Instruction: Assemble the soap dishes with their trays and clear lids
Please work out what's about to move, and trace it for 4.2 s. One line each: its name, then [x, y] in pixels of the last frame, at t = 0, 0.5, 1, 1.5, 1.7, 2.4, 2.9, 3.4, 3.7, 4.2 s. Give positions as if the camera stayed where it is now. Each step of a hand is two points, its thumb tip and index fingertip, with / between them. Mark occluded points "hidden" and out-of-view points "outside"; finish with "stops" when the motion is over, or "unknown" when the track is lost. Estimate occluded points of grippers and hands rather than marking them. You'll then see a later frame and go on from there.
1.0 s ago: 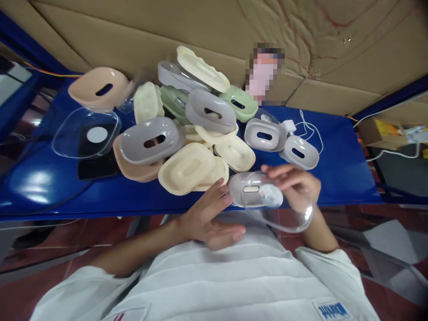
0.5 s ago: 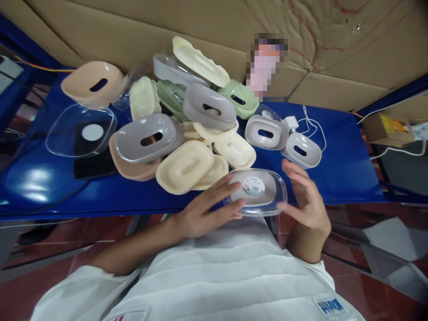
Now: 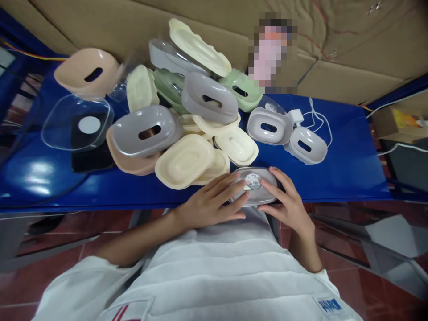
grey soap dish: [253, 186] [248, 189] [248, 188] [248, 187] [253, 183] [350, 164] [354, 168] stops
clear lid: [253, 185] [249, 188] [248, 188] [248, 186] [253, 181] [354, 162] [357, 164] stops
cream tray: [185, 160] [185, 160] [185, 160] [185, 160] [185, 160] [188, 162] [224, 183] [236, 190] [231, 196] [252, 185]
grey soap dish: [146, 131] [146, 131] [146, 131] [146, 131] [146, 131] [146, 131] [146, 131] [154, 131] [221, 184] [254, 185]
left hand: [243, 213]/[247, 196] [239, 212]/[237, 202] [240, 210]/[237, 201] [239, 203]/[242, 195] [236, 205]/[243, 195] [176, 185]/[167, 167] [203, 208]/[207, 201] [156, 158]/[154, 152] [204, 203]/[209, 205] [241, 200]/[243, 203]
right hand: [258, 207]/[262, 182] [254, 206]/[255, 189] [256, 208]/[257, 191] [255, 203]/[259, 185] [263, 199]/[270, 184] [340, 173]/[371, 165] [234, 202]/[228, 197] [244, 208]/[241, 203] [242, 201]/[242, 201] [289, 204]/[290, 196]

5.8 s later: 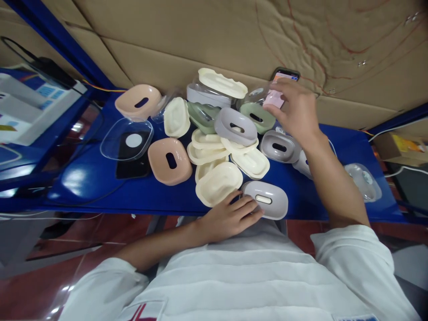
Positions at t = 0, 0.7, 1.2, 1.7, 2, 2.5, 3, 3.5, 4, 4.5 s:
grey soap dish: [265, 199] [266, 200] [268, 197] [277, 192] [359, 144] [343, 145] stops
clear lid: [261, 100] [267, 198] [269, 196] [278, 190] [363, 142] [346, 143] stops
cream tray: [219, 183] [219, 183] [219, 183] [219, 183] [222, 183] [242, 195] [251, 200] [257, 206] hidden hidden
grey soap dish: [280, 147] [280, 147] [280, 147] [280, 147] [280, 147] [280, 147] [281, 155] [256, 206] [253, 197] [249, 198]
left hand: [252, 216]/[261, 212] [253, 213]/[260, 201] [250, 209]/[260, 201] [246, 210]/[264, 207] [236, 206]/[242, 195] [235, 217]/[252, 215] [240, 217]/[253, 207] [238, 217]/[250, 215] [250, 215]/[251, 200] [244, 217]/[248, 204]
right hand: [262, 105]/[269, 87] [275, 216]/[285, 203] [273, 215]/[287, 205] [282, 208]/[294, 196] [348, 159]/[377, 148] [344, 147]/[360, 137] [296, 168]/[292, 163] [274, 180]/[259, 182] [255, 219]/[250, 199] [255, 218]/[246, 204]

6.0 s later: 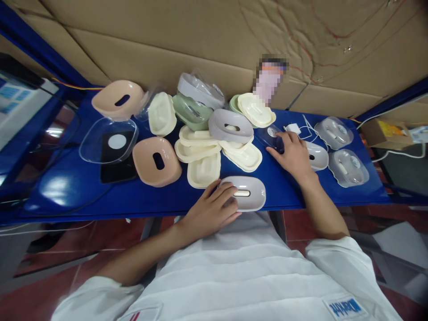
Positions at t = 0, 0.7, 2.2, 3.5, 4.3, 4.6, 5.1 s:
grey soap dish: [243, 193] [242, 192] [378, 169] [366, 166] stops
clear lid: [270, 136] [243, 190] [380, 166] [367, 164] stops
cream tray: [204, 169] [204, 169] [203, 172] [229, 186] stops
grey soap dish: [231, 126] [231, 126] [231, 126] [235, 131] [228, 185] stops
left hand: [239, 210]/[235, 205] [235, 208]/[235, 178] [225, 200]/[233, 190] [215, 199]/[222, 194] [219, 204]/[218, 194] [125, 142]/[113, 129] [113, 155]/[115, 154]
right hand: [269, 146]/[276, 133] [257, 210]/[252, 194] [371, 170]/[388, 156] [250, 164]/[243, 154] [240, 203]/[232, 198] [239, 205]/[233, 197] [240, 205]/[237, 190]

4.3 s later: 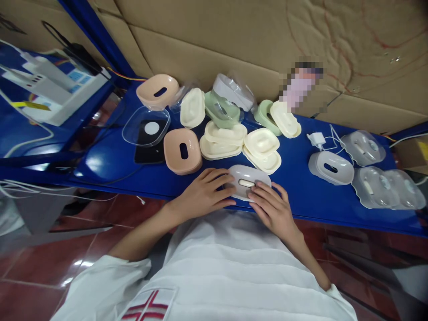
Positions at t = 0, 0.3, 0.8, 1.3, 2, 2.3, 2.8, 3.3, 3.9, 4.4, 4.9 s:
grey soap dish: [249, 183] [248, 184] [249, 184] [251, 183] [250, 184] [249, 183] [249, 182] [298, 182] [308, 155] stops
clear lid: [146, 126] [152, 126] [152, 125] [258, 213] [251, 183] [250, 182] [250, 182] [300, 180] [310, 153] stops
cream tray: [261, 141] [261, 141] [261, 141] [261, 141] [261, 141] [261, 141] [261, 141] [261, 141] [262, 145] [271, 175] [242, 183]
left hand: [234, 200]/[234, 191] [163, 129]/[154, 117] [152, 139]/[152, 138] [240, 183]/[249, 189] [231, 201]/[239, 181] [231, 197]/[236, 182] [231, 196]/[234, 185] [187, 167]/[183, 155] [204, 155]/[211, 145] [234, 188]/[256, 191] [241, 210]/[255, 210]
right hand: [253, 204]/[247, 197] [253, 205]/[248, 197] [254, 206]/[254, 190] [253, 224]/[264, 214] [255, 206]/[270, 186] [253, 204]/[268, 182] [254, 203]/[254, 184] [299, 202]/[311, 184] [253, 188]/[249, 165] [272, 194]/[261, 186] [266, 133]/[267, 120]

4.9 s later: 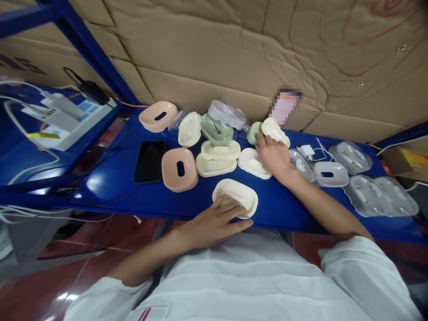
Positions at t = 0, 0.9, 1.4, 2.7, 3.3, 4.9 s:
green soap dish: [255, 133] [238, 186] [241, 191] [237, 192] [234, 191] [255, 194]
clear lid: [219, 127] [219, 127] [219, 127] [230, 128] [253, 165] [257, 192]
left hand: [237, 224]/[251, 224] [225, 206]/[235, 196] [226, 207]/[235, 199] [226, 208]/[233, 201] [225, 207]/[232, 188] [227, 216]/[234, 187]
right hand: [258, 147]/[259, 135] [231, 210]/[230, 203] [249, 212]/[242, 202] [232, 134]/[235, 124] [270, 182]/[267, 164] [264, 215]/[272, 188]

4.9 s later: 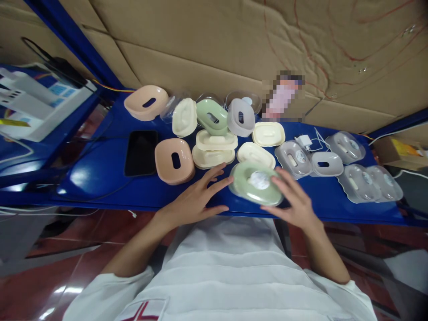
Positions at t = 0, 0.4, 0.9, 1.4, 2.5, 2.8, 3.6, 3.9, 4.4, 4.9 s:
green soap dish: [256, 185] [383, 138] [375, 143] [364, 151] stops
clear lid: [258, 182] [385, 135] hidden hidden [366, 148] stops
cream tray: [256, 156] [256, 156] [256, 156] [256, 156] [242, 187] [236, 187] [238, 183] [237, 182] [237, 191] [237, 191]
grey soap dish: [241, 117] [241, 117] [241, 117] [241, 117] [239, 116] [250, 111] [239, 183] [238, 182] [236, 192] [235, 190]
clear lid: [243, 100] [243, 100] [243, 100] [243, 100] [243, 100] [243, 100] [243, 100] [243, 100] [242, 102] [239, 112]
left hand: [226, 207]/[234, 178] [225, 200]/[235, 181] [226, 200]/[233, 191] [224, 193]/[232, 184] [226, 201]/[228, 195] [223, 198]/[230, 187] [225, 197]/[234, 185] [224, 196]/[233, 185] [227, 208]/[232, 194] [227, 207]/[235, 188]
right hand: [263, 204]/[272, 178] [367, 147]/[405, 137] unknown

